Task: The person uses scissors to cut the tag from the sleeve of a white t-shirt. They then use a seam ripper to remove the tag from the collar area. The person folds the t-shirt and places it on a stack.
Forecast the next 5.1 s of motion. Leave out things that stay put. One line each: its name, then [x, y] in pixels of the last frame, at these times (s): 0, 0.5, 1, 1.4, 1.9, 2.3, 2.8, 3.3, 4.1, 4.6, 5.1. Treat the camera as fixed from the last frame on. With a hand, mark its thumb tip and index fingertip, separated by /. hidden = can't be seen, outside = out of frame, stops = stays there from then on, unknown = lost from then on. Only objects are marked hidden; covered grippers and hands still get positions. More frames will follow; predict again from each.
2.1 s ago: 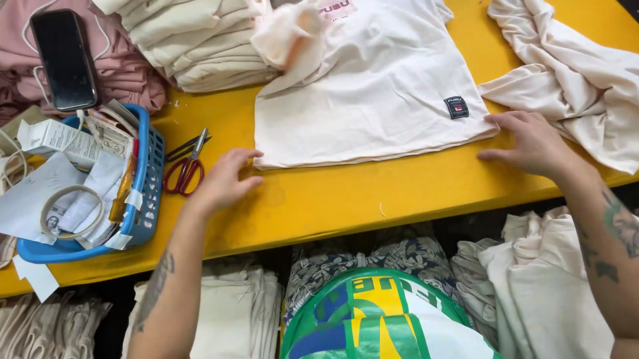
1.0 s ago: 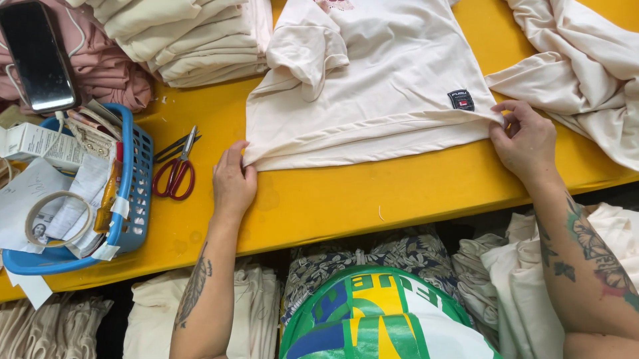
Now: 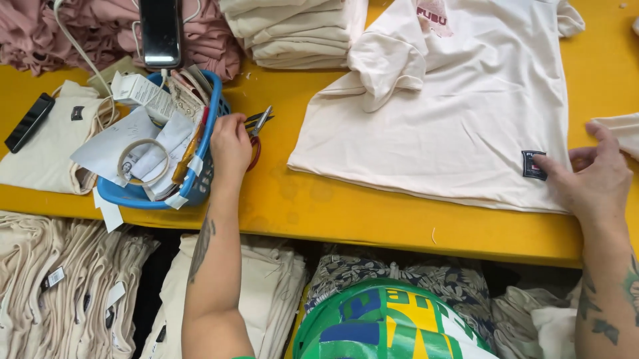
white FUBU t-shirt: [454, 110] [445, 101] [447, 105] [438, 109] [446, 108] [444, 107] [446, 107] [439, 112] [443, 113] stops
black thread snips: [256, 120] [258, 112] [260, 114] [317, 87] [516, 139] [516, 140] [511, 134] [384, 96] [239, 133] stops
red-handled scissors: [256, 138] [263, 143] [249, 156] stops
left hand: [239, 126]/[244, 117] [254, 122]/[246, 114] [257, 122]/[249, 112] [317, 104]/[317, 87] [509, 145]/[519, 129] [510, 145]/[519, 129] [509, 139]/[517, 126] [383, 108]/[382, 94] [303, 157]/[295, 158] [312, 169]/[312, 164] [276, 191]/[289, 204]
right hand: [540, 157]/[589, 127] [533, 154]/[555, 150] [542, 154]/[585, 118] [530, 156]/[573, 117] [527, 157]/[566, 117] [530, 158]/[567, 118] [534, 158]/[571, 117] [554, 152]/[573, 132] [561, 182]/[570, 185] [576, 195]/[580, 198] [586, 199]/[584, 201]

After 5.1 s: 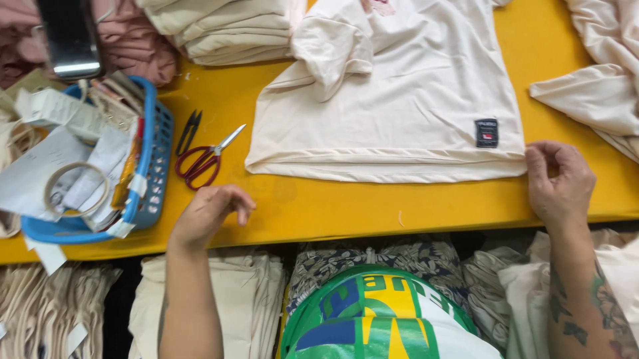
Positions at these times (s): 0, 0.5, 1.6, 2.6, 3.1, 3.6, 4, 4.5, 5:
white FUBU t-shirt: [399, 85] [399, 84] [398, 66] [402, 101] [397, 148] [365, 148] [367, 145] [394, 195] [406, 116]
left hand: [235, 185]/[252, 198] [252, 161]/[253, 156] [229, 122]/[228, 113] [215, 172]/[216, 162] [284, 182]/[282, 162] [224, 97]/[220, 82] [259, 152]/[243, 150] [189, 122]/[185, 102] [215, 199]/[225, 188]
right hand: [536, 149]/[534, 151] [520, 157]/[530, 148] [554, 105]/[560, 96] [561, 177]/[586, 158] outside/[400, 353] outside/[322, 357] [465, 137]/[499, 107] [608, 120]/[627, 104] [610, 173]/[603, 154]

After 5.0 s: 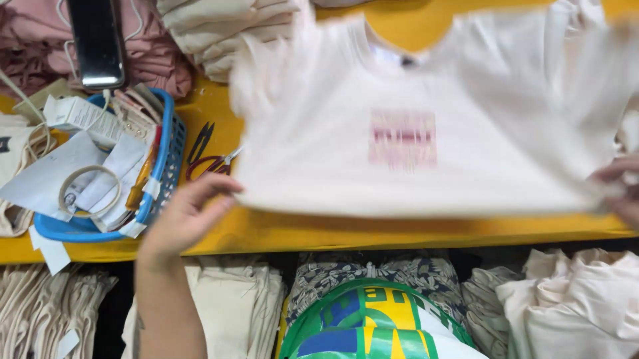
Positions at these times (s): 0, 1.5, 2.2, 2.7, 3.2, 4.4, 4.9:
white FUBU t-shirt: [414, 130] [420, 168] [404, 177] [391, 175] [401, 171] [406, 170] [401, 168]
left hand: [231, 200]/[241, 190] [380, 138]/[389, 121] [351, 135]/[364, 129] [343, 183]/[350, 173] [333, 191]/[332, 186] [407, 176]/[395, 161] [358, 173]/[359, 167]
right hand: [605, 192]/[598, 174] [407, 194]/[409, 171] [517, 176]/[506, 163] [412, 171]/[403, 148] [519, 154]/[589, 135] [438, 167]/[431, 167] [421, 157]/[418, 158]

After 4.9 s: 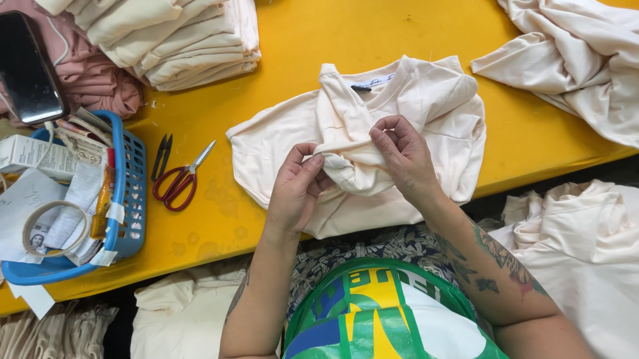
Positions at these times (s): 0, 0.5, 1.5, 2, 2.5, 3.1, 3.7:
white FUBU t-shirt: [364, 145] [367, 146] [383, 144] [356, 118] [364, 117] [348, 207] [340, 94]
left hand: [319, 158]/[320, 152] [295, 156]/[288, 136] [192, 147]/[194, 145] [210, 160]/[219, 157] [308, 173]/[289, 150] [173, 273]/[193, 237] [94, 17]/outside
right hand: [377, 130]/[376, 131] [384, 140]/[385, 135] [534, 51]/[522, 42] [345, 168]/[337, 131] [348, 106]/[343, 108] [389, 288]/[369, 288] outside

